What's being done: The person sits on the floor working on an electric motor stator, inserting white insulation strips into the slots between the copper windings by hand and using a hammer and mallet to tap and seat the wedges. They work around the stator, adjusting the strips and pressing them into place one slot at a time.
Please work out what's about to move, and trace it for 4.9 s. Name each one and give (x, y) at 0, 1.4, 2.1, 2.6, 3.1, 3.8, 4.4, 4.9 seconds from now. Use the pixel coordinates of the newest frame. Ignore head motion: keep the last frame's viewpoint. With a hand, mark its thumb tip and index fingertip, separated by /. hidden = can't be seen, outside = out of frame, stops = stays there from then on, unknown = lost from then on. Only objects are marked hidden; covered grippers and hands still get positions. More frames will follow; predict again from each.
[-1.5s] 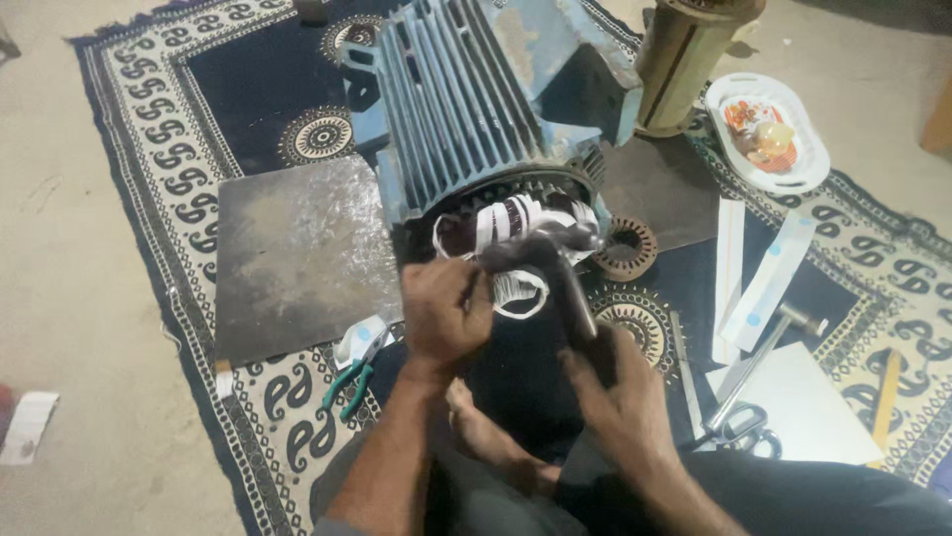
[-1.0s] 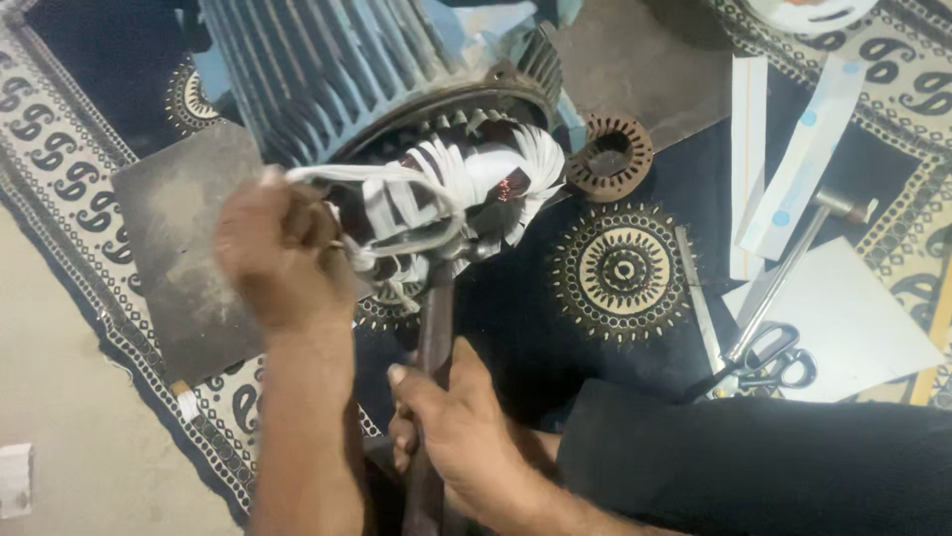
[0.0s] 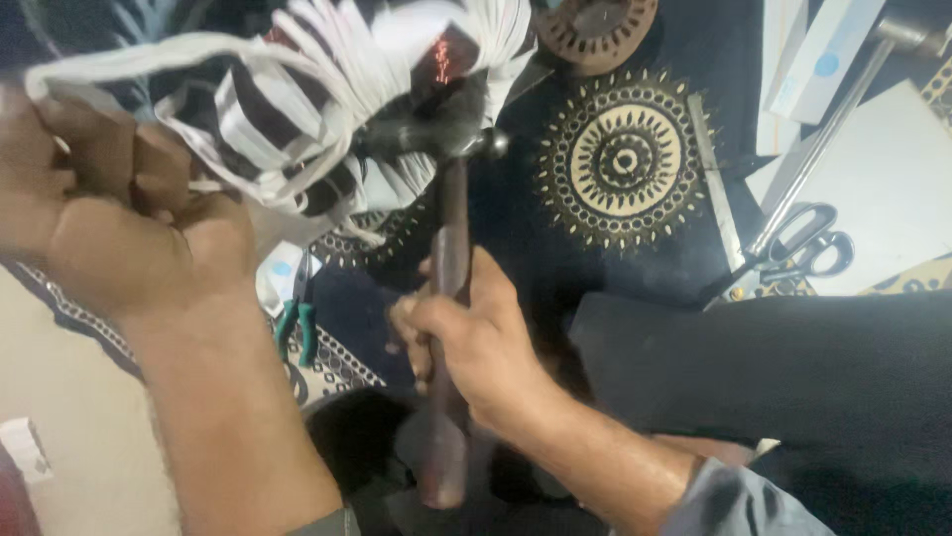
ball-peen hammer with dark wooden handle: (451, 290) (347, 442) (347, 442) (347, 442) (347, 442) (347, 442) (347, 442) (529, 254)
long white binding tape: (193, 54) (321, 157) (317, 159) (445, 105) (402, 136) (465, 128) (564, 54) (400, 93)
left hand: (10, 106)/(84, 158) (189, 207)/(247, 226) (229, 192)/(279, 196) (309, 177)/(347, 186) (286, 171)/(193, 59) (245, 113)/(213, 72) (468, 216)/(461, 200) (483, 149)/(469, 172)
right hand: (387, 298)/(407, 265) (358, 110)/(352, 121) (370, 93)/(361, 84) (512, 209)/(526, 179) (520, 159)/(544, 236) (648, 240)/(616, 289) (702, 78)/(682, 120) (581, 213)/(580, 205)

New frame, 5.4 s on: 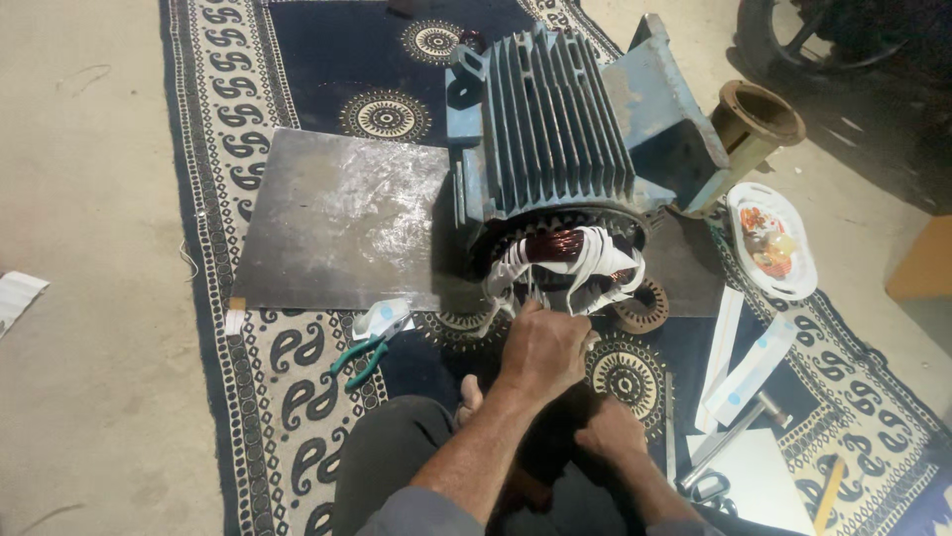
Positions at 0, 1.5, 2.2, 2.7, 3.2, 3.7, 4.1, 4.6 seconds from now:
ball-peen hammer with dark wooden handle: (598, 411) (632, 235) (689, 282) (673, 283) (639, 241) (657, 321) (650, 317) (582, 422)
long white binding tape: (574, 290) (576, 295) (573, 304) (538, 305) (525, 299) (577, 296) (575, 294) (610, 325)
left hand: (596, 338)/(580, 344) (582, 345)/(577, 346) (582, 349)/(572, 351) (573, 349)/(568, 353) (581, 348)/(576, 352) (586, 352)/(583, 342) (578, 346)/(576, 348) (583, 300)/(580, 301)
right hand: (580, 426)/(599, 408) (609, 246)/(578, 191) (633, 294)/(619, 242) (591, 280)/(565, 235) (563, 249)/(534, 210) (605, 329)/(617, 298) (596, 329)/(612, 315) (544, 405)/(547, 414)

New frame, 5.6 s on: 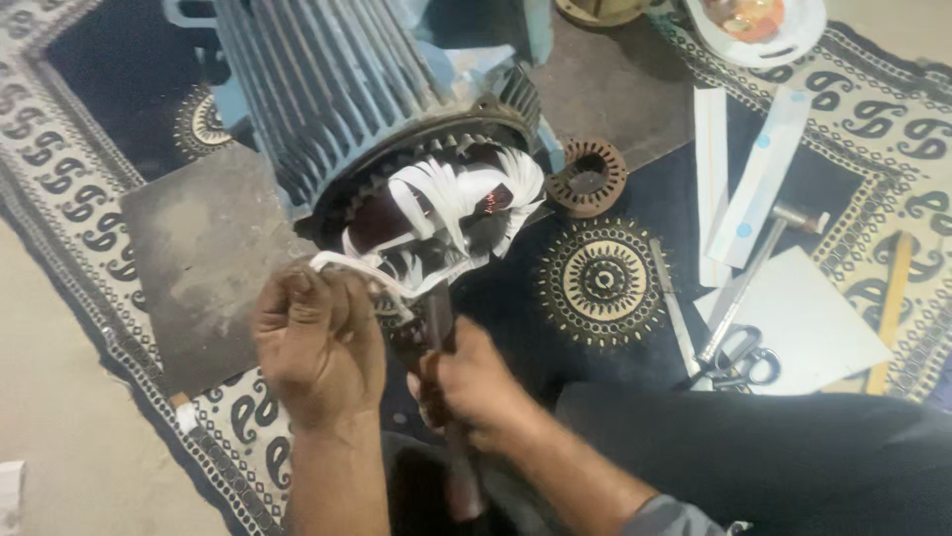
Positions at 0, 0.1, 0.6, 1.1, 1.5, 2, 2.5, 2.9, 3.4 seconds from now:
ball-peen hammer with dark wooden handle: (446, 369) (493, 366) (546, 327) (534, 374) stops
long white binding tape: (399, 283) (385, 290) (363, 299) (394, 304) (421, 286) (423, 303) (428, 300) (409, 281) (470, 265)
left hand: (298, 280)/(327, 284) (291, 285)/(322, 298) (247, 281)/(283, 311) (292, 268)/(318, 299) (329, 261)/(358, 274) (295, 268)/(319, 285) (301, 261)/(322, 302) (311, 261)/(339, 285) (403, 262)/(425, 266)
right hand: (422, 347)/(423, 328) (472, 366)/(475, 344) (515, 299)/(523, 286) (441, 239)/(448, 261) (437, 239)/(416, 226) (479, 298)/(460, 275) (434, 225)/(433, 227) (443, 271)/(439, 276) (489, 322)/(490, 310)

